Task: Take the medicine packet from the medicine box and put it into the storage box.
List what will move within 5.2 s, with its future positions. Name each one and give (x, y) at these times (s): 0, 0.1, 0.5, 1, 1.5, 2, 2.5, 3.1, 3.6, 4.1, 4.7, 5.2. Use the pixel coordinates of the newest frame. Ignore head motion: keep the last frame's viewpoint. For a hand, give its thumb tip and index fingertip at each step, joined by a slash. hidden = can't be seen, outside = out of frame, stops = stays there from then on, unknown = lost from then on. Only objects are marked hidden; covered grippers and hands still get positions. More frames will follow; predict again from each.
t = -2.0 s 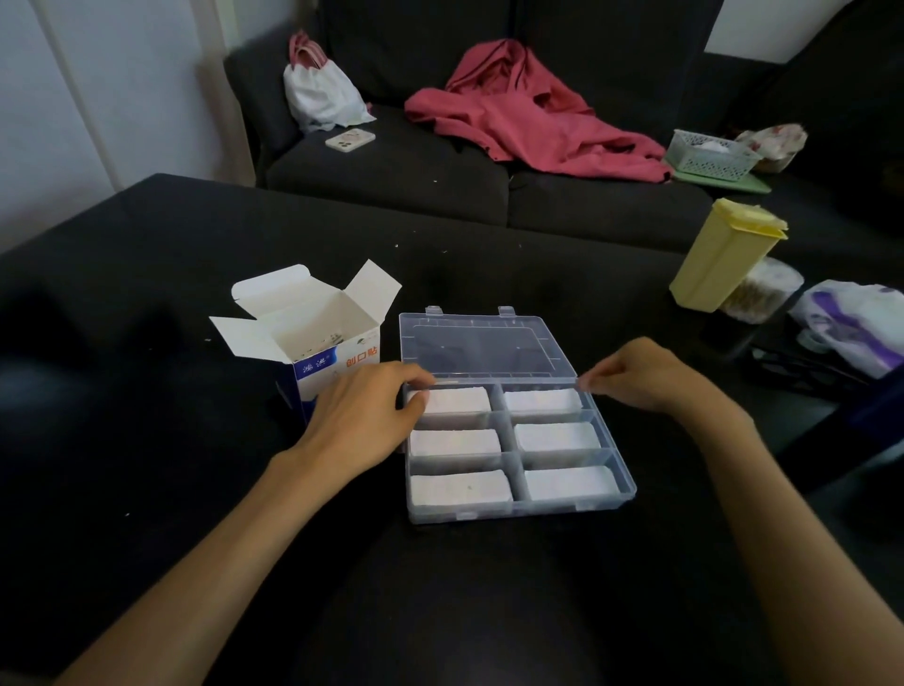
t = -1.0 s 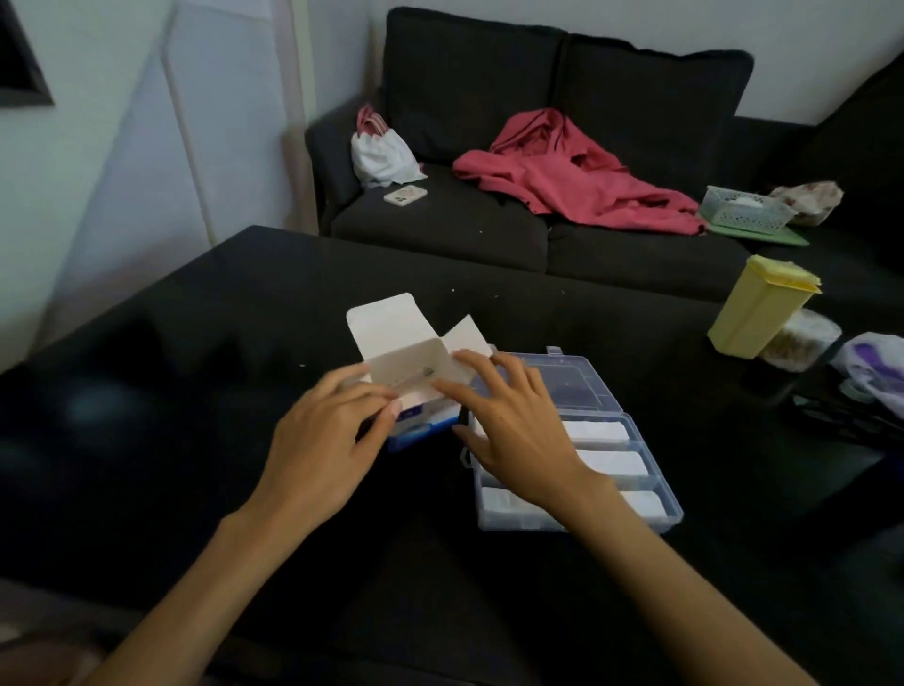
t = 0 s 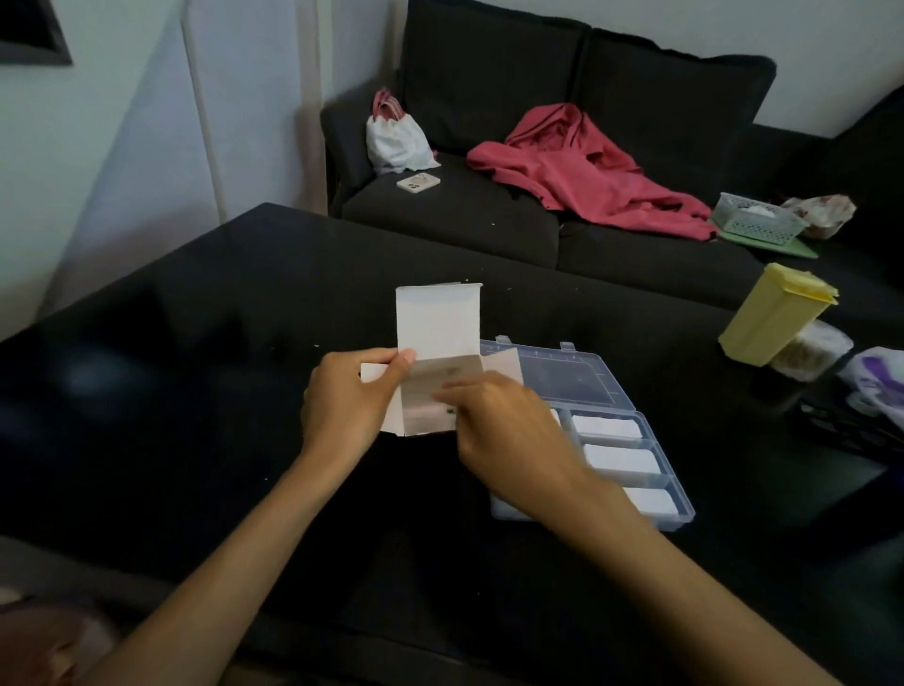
blue and white cardboard medicine box: (439, 389) (439, 389) (449, 389) (436, 387) (438, 388) (452, 391) (456, 380) stops
bunch of white and green medicine packets: hidden hidden hidden hidden (498, 365) (548, 381) (566, 415) (543, 417) (511, 405) (467, 406) (481, 418) (543, 412)
white medicine packet: hidden hidden hidden hidden hidden hidden hidden (588, 387) (557, 416) (555, 435) (548, 450) (576, 444)
left hand: (412, 348)/(406, 347) (411, 348)/(406, 349) (418, 359)/(413, 356) (410, 351)/(403, 347) (399, 333)/(380, 310) (427, 368)/(406, 323) (571, 409)/(578, 412) (547, 399)/(557, 410) (534, 404)/(529, 402) (477, 385)/(479, 395) (494, 397)/(494, 409) (544, 403)/(550, 402)
right hand: (448, 412)/(429, 383) (442, 416)/(429, 405) (419, 425)/(418, 406) (433, 397)/(427, 371) (504, 367)/(496, 368) (555, 382)/(541, 382) (574, 413)/(559, 403) (560, 411)/(548, 413) (551, 406)/(535, 408) (547, 424)/(534, 417) (535, 443)/(523, 432) (566, 422)/(563, 422)

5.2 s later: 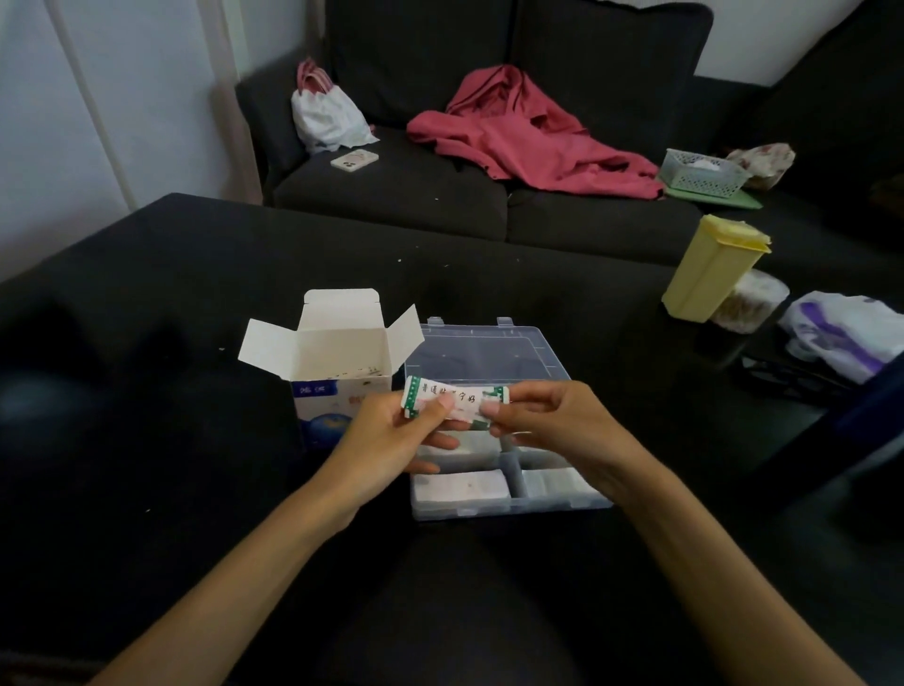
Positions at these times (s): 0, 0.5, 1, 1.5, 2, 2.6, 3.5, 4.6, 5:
bunch of white and green medicine packets: (455, 400) (450, 403) (460, 386) (503, 380) (523, 335) (482, 400) (574, 471) (572, 482) (574, 481)
left hand: (453, 391)/(461, 389) (448, 385)/(458, 374) (453, 380)/(460, 379) (486, 369)/(489, 350) (491, 327)/(495, 307) (450, 399)/(468, 379) (539, 469)/(551, 450) (549, 475)/(549, 457) (552, 468)/(554, 453)
right hand: (481, 409)/(480, 409) (512, 385)/(483, 362) (476, 404)/(469, 409) (528, 384)/(514, 369) (552, 336)/(549, 312) (493, 391)/(479, 377) (593, 463)/(579, 452) (588, 469)/(583, 456) (589, 455)/(584, 450)

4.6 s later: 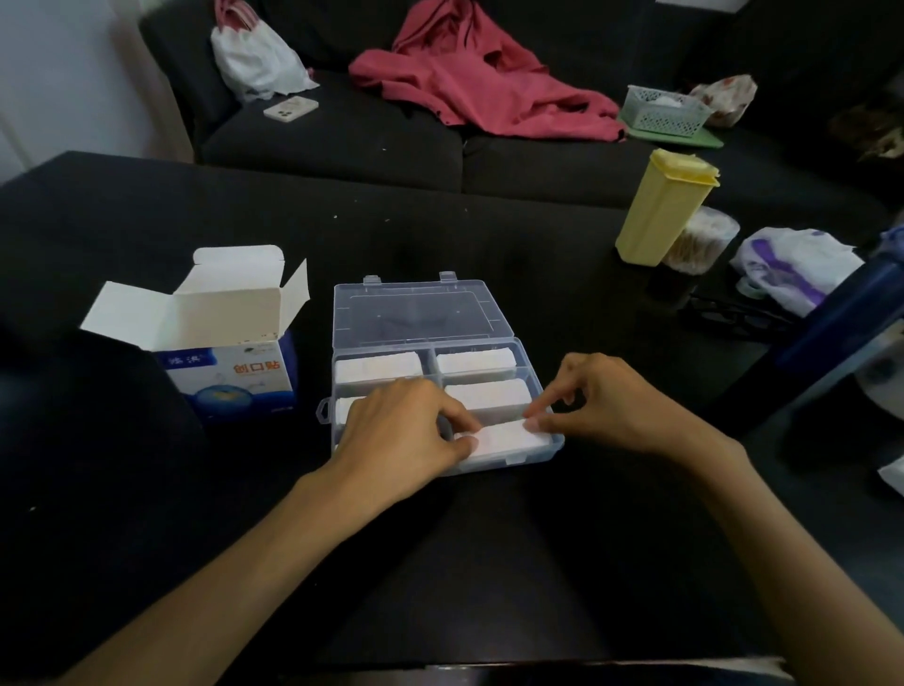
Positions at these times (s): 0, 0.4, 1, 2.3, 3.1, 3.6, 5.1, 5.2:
blue and white cardboard medicine box: (226, 348) (226, 348) (226, 348) (198, 339) (203, 347) (200, 339) (212, 360) (198, 352)
left hand: (481, 434)/(484, 415) (484, 426)/(488, 410) (485, 411)/(487, 395) (126, 305)/(133, 296) (161, 323)/(170, 321) (151, 314)/(161, 304) (157, 331)/(163, 321) (139, 321)/(145, 310)
right hand: (523, 424)/(520, 411) (523, 410)/(522, 405) (527, 389)/(539, 387) (237, 397)/(241, 378) (198, 341)/(188, 299) (152, 319)/(175, 317) (193, 381)/(176, 385) (182, 382)/(146, 378)

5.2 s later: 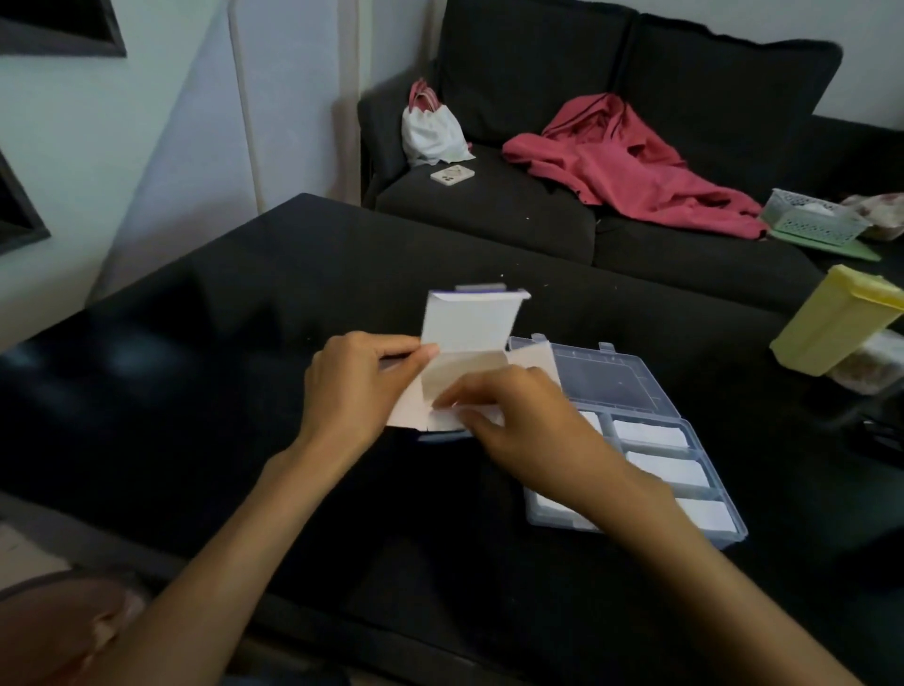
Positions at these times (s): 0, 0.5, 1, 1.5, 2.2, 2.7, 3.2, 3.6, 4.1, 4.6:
blue and white cardboard medicine box: (463, 379) (456, 376) (454, 373) (459, 365) (469, 383) (470, 381) (470, 381) (477, 382) (461, 359) (469, 368)
white medicine packet: (455, 419) (582, 432) (556, 417) (544, 418) stops
white medicine packet: hidden hidden hidden hidden hidden hidden hidden hidden (527, 368) (571, 396)
left hand: (434, 348)/(431, 339) (422, 339)/(415, 334) (418, 337)/(411, 331) (422, 330)/(415, 323) (440, 359)/(435, 347) (439, 357)/(435, 345) (439, 356)/(434, 346) (442, 353)/(442, 340) (425, 327)/(423, 332) (428, 309)/(386, 298)
right hand: (460, 401)/(431, 392) (582, 425)/(564, 411) (545, 405)/(538, 402) (563, 362)/(562, 349) (420, 423)/(411, 400) (411, 425)/(409, 402) (425, 423)/(421, 403) (430, 415)/(423, 400) (511, 376)/(505, 355) (559, 364)/(557, 359)

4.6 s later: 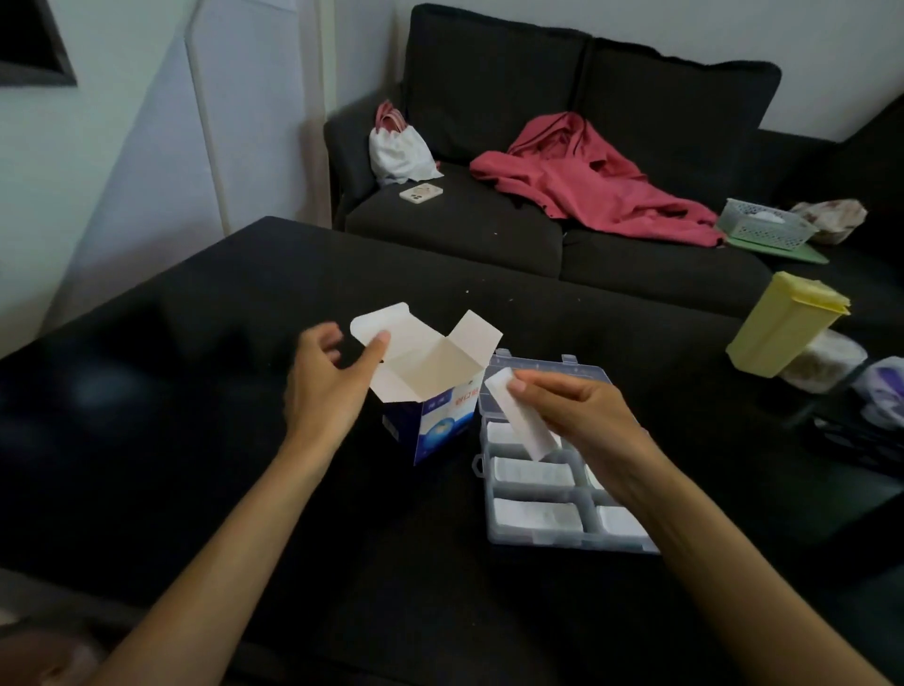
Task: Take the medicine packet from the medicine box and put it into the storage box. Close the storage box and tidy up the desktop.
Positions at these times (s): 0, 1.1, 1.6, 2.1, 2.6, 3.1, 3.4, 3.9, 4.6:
blue and white cardboard medicine box: (428, 388) (402, 359) stops
clear plastic compartment storage box: (579, 471) (579, 471) (579, 471) (579, 471) (579, 471) (582, 472) (577, 473) (584, 477) (621, 510)
white medicine packet: (521, 413) (539, 487) (535, 515) stops
left hand: (381, 332)/(340, 322) (514, 488)/(519, 478) (513, 493)/(513, 487) (466, 422)/(459, 433) (467, 408)/(466, 396) (492, 405)/(500, 399) (495, 407)/(493, 384) (491, 409)/(499, 363) (538, 400)/(559, 420)
right hand: (508, 382)/(507, 377) (562, 488)/(553, 466) (555, 505)/(549, 486) (582, 441)/(579, 436) (665, 420)/(653, 412) (628, 417)/(616, 411) (630, 418)/(629, 398) (654, 408)/(651, 377) (719, 420)/(659, 455)

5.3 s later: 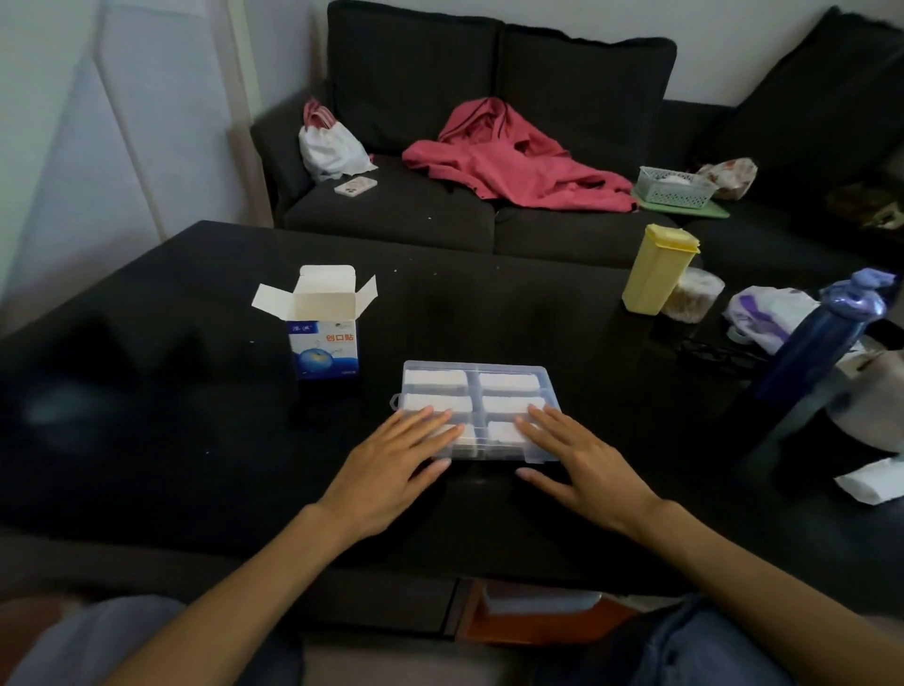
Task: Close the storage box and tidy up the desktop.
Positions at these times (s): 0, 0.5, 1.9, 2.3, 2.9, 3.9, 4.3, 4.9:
blue and white cardboard medicine box: (323, 327) (323, 327) (323, 327) (323, 327) (323, 327) (323, 327) (323, 327) (306, 332)
clear plastic compartment storage box: (477, 412) (477, 412) (476, 391) (477, 392) (478, 391) (479, 387) (475, 375) (475, 377)
left hand: (447, 462)/(461, 418) (430, 462)/(449, 406) (426, 417)/(448, 385) (440, 434)/(450, 388) (445, 430)/(458, 384) (446, 420)/(460, 381) (459, 419)/(455, 377) (256, 309)/(264, 307)
right hand: (523, 470)/(516, 411) (515, 471)/(515, 413) (523, 429)/(503, 389) (521, 427)/(502, 393) (527, 433)/(511, 386) (524, 427)/(512, 385) (505, 402)/(501, 378) (340, 314)/(341, 328)

